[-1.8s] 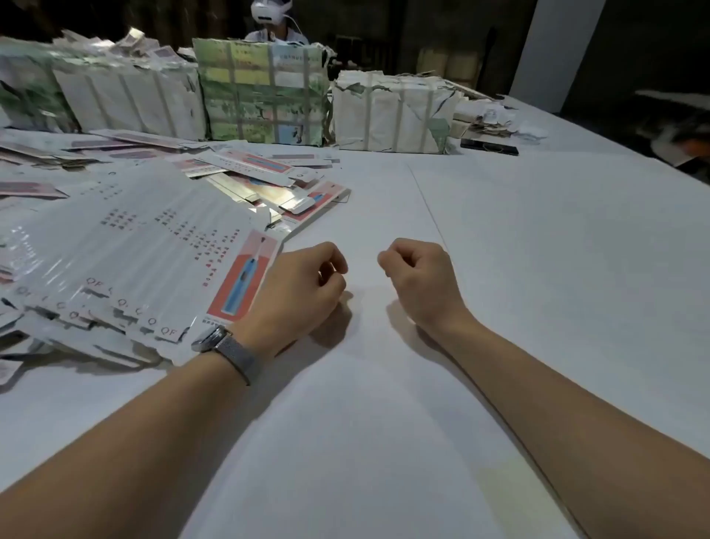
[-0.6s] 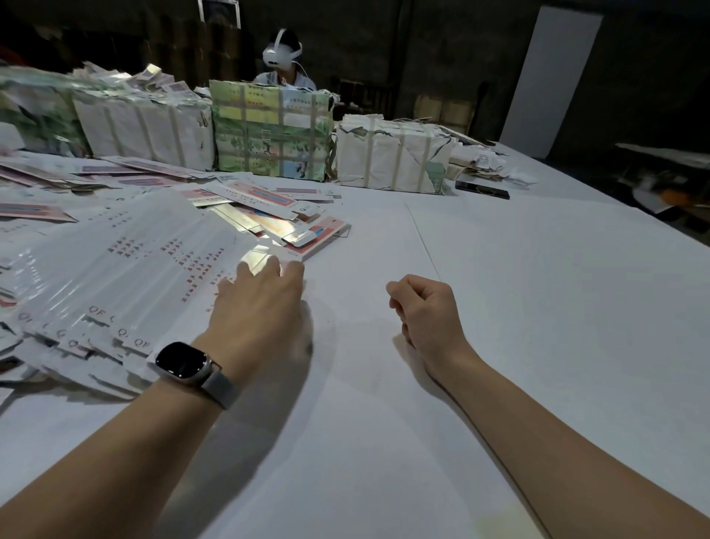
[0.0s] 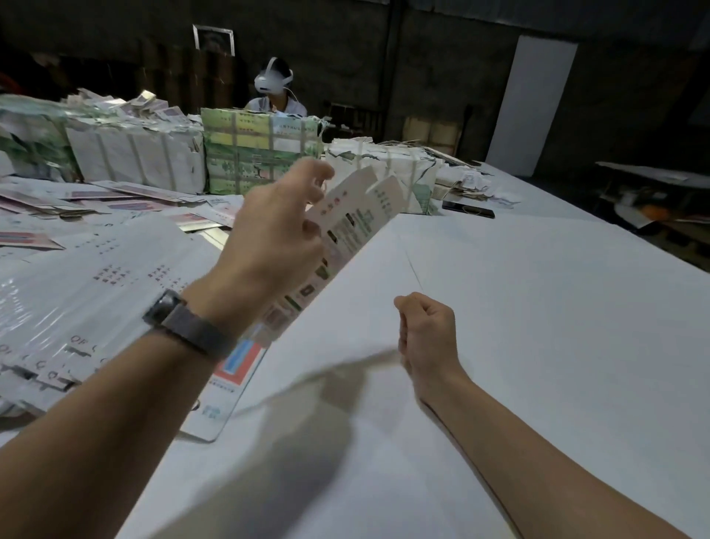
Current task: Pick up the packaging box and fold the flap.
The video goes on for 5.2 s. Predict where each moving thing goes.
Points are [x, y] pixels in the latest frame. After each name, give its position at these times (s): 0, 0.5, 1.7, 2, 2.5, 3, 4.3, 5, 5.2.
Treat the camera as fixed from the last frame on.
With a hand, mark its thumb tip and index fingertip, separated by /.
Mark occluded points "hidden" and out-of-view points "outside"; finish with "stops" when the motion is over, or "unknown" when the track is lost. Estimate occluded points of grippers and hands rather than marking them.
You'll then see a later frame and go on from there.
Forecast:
red and white toothbrush box: [324, 250] [344, 285] [365, 299] [356, 306] [357, 301] [363, 312] [379, 312] [381, 320] [381, 325]
left hand: [309, 219]/[327, 165] [386, 275]/[356, 249] [373, 257]/[380, 200] [377, 249]/[380, 208] [352, 217]/[411, 249] [368, 230]/[419, 277] [386, 236]/[362, 179] [378, 238]/[382, 210] [379, 240]/[384, 215]
right hand: [394, 302]/[421, 325] [418, 285]/[437, 316] [401, 225]/[393, 196] [372, 234]/[386, 232] [374, 235]/[383, 213] [398, 225]/[396, 243] [396, 224]/[415, 194] [397, 229]/[389, 220] [397, 231]/[396, 222]

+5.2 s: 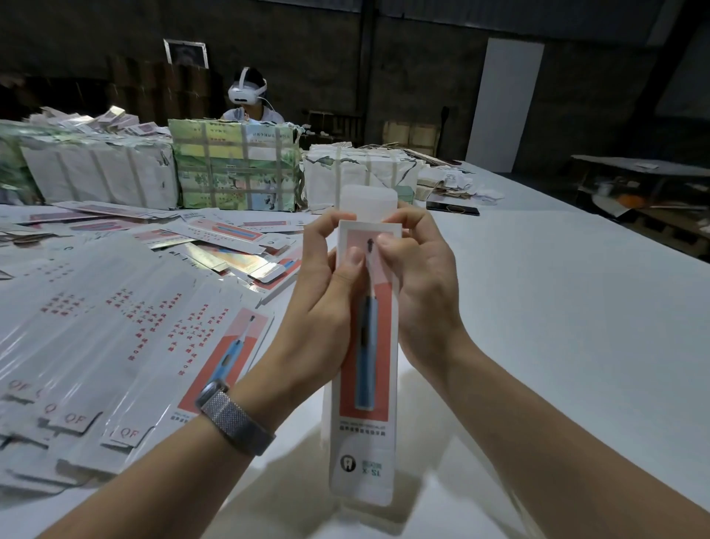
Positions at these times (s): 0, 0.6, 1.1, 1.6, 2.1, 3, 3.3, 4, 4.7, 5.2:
red and white toothbrush box: [365, 347] [369, 356] [363, 359] [353, 365] [342, 362] [457, 327] [644, 355] [613, 352] stops
red and white toothbrush box: [211, 370] [211, 370] [211, 370] [211, 370] [211, 370] [211, 370] [211, 370] [211, 370] [153, 386] [264, 243]
left hand: [359, 248]/[363, 220] [366, 252]/[371, 214] [368, 257]/[365, 211] [368, 266]/[373, 221] [348, 247]/[352, 228] [385, 256]/[392, 240] [364, 281]/[382, 284] [248, 323]/[236, 310] [272, 336]/[281, 316] [253, 251]/[285, 227]
right hand: [378, 237]/[376, 227] [387, 220]/[373, 232] [383, 230]/[359, 222] [388, 237]/[363, 230] [373, 233]/[346, 227] [401, 264]/[399, 224] [547, 312]/[545, 308] [360, 305]/[344, 296] [340, 317]/[327, 314] [338, 299]/[329, 290]

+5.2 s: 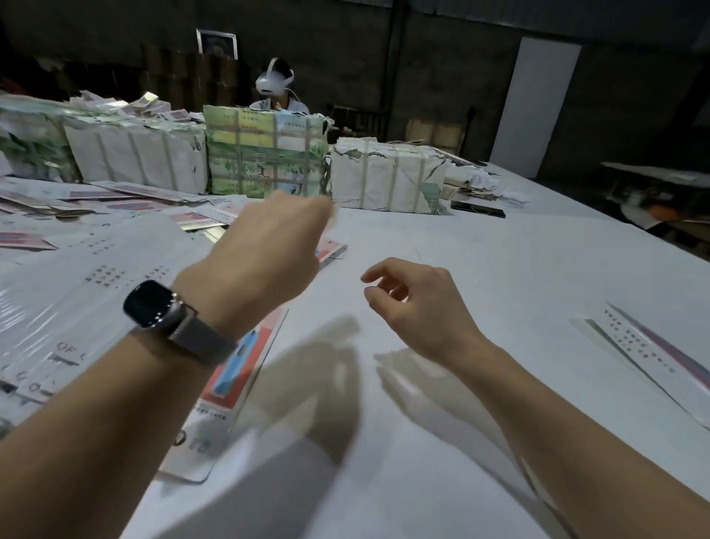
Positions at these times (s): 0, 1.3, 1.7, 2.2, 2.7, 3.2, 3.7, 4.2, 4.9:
red and white toothbrush box: [325, 218] [393, 289] [392, 289] [380, 300] [404, 309] [404, 283] [451, 304] [433, 308] [435, 328]
left hand: [289, 234]/[320, 213] [399, 236]/[409, 202] [379, 193]/[449, 242] [405, 197]/[444, 252] [405, 203]/[427, 257] [451, 298]/[409, 177] [434, 259]/[413, 144] [396, 243]/[397, 197] [413, 234]/[405, 216]
right hand: [368, 288]/[360, 279] [417, 220]/[414, 188] [407, 209]/[409, 202] [406, 216]/[414, 214] [418, 219]/[405, 230] [418, 190]/[432, 234] [417, 182]/[435, 224] [420, 204]/[413, 187] [420, 235]/[410, 218]

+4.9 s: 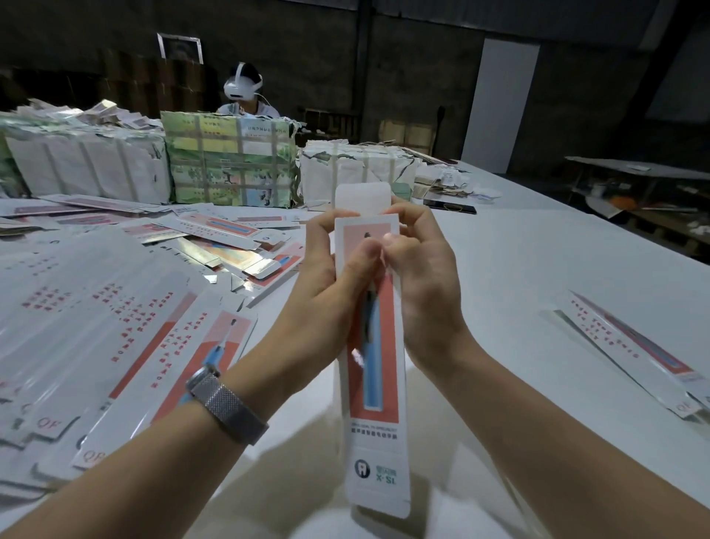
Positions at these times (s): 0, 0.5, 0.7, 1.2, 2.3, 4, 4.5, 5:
red and white toothbrush box: [372, 350] [372, 367] [372, 369] [379, 352] [359, 350] [616, 342] stops
red and white toothbrush box: [191, 372] [191, 372] [191, 372] [191, 372] [191, 372] [202, 405] [275, 270] [333, 344]
left hand: [374, 238]/[366, 219] [381, 254]/[360, 191] [387, 256]/[370, 186] [399, 259]/[377, 168] [382, 235]/[376, 179] [275, 336]/[262, 320] [301, 291]/[333, 251] [334, 224]/[316, 191]
right hand: [382, 238]/[371, 222] [392, 227]/[373, 237] [389, 226]/[367, 225] [398, 213]/[366, 201] [409, 197]/[361, 203] [457, 289]/[446, 270] [348, 312]/[337, 295] [355, 251]/[373, 201]

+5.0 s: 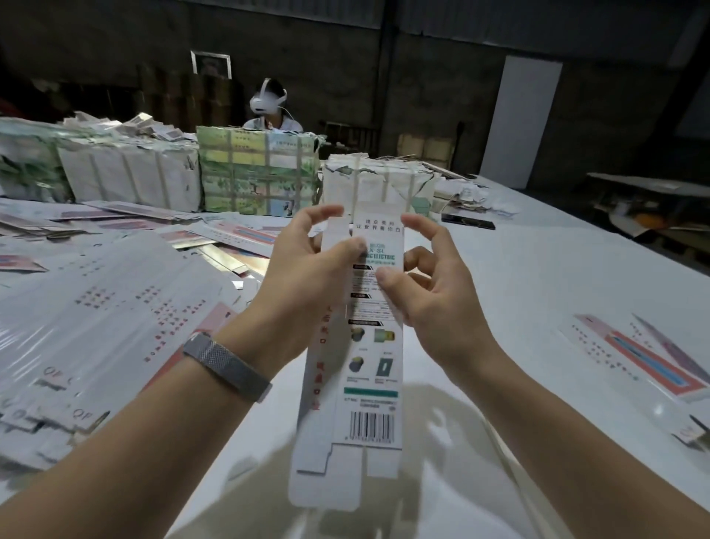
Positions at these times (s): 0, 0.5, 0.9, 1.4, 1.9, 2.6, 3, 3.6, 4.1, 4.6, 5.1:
red and white toothbrush box: [357, 350] [365, 361] [381, 353] [385, 355] [354, 368] [389, 362] [391, 331] [390, 345] [396, 360] [390, 370] [390, 364]
left hand: [360, 238]/[344, 206] [408, 228]/[424, 273] [389, 238]/[421, 263] [365, 222]/[427, 277] [387, 233]/[424, 293] [425, 307]/[406, 221] [404, 276]/[372, 190] [384, 244]/[388, 223] [400, 260]/[381, 221] [400, 264]/[395, 225] [410, 263]/[400, 207]
right hand: [379, 264]/[398, 217] [386, 251]/[369, 214] [388, 239]/[390, 216] [381, 244]/[383, 231] [393, 245]/[393, 272] [402, 225]/[419, 256] [415, 223]/[405, 209] [402, 244]/[388, 236] [415, 259]/[419, 208] [409, 236]/[402, 252] [414, 229]/[389, 225]

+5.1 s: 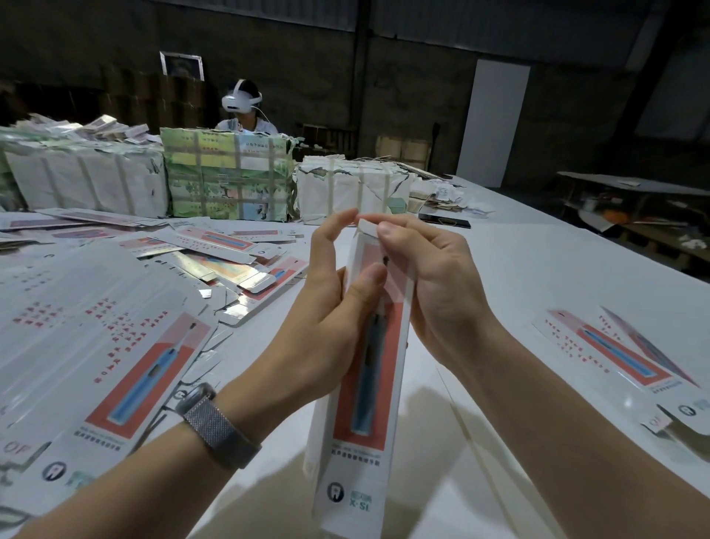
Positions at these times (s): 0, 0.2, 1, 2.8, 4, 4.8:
red and white toothbrush box: [362, 372] [361, 373] [350, 363] [596, 362] stops
red and white toothbrush box: [129, 388] [129, 388] [129, 388] [129, 388] [197, 399] [350, 335]
left hand: [378, 265]/[366, 207] [383, 266]/[368, 203] [378, 256]/[364, 192] [242, 326]/[223, 311] [248, 340]/[260, 310] [356, 232]/[371, 207]
right hand: [383, 230]/[357, 226] [388, 224]/[362, 220] [393, 225]/[356, 214] [447, 306]/[434, 283] [364, 331]/[349, 321] [365, 259]/[378, 193]

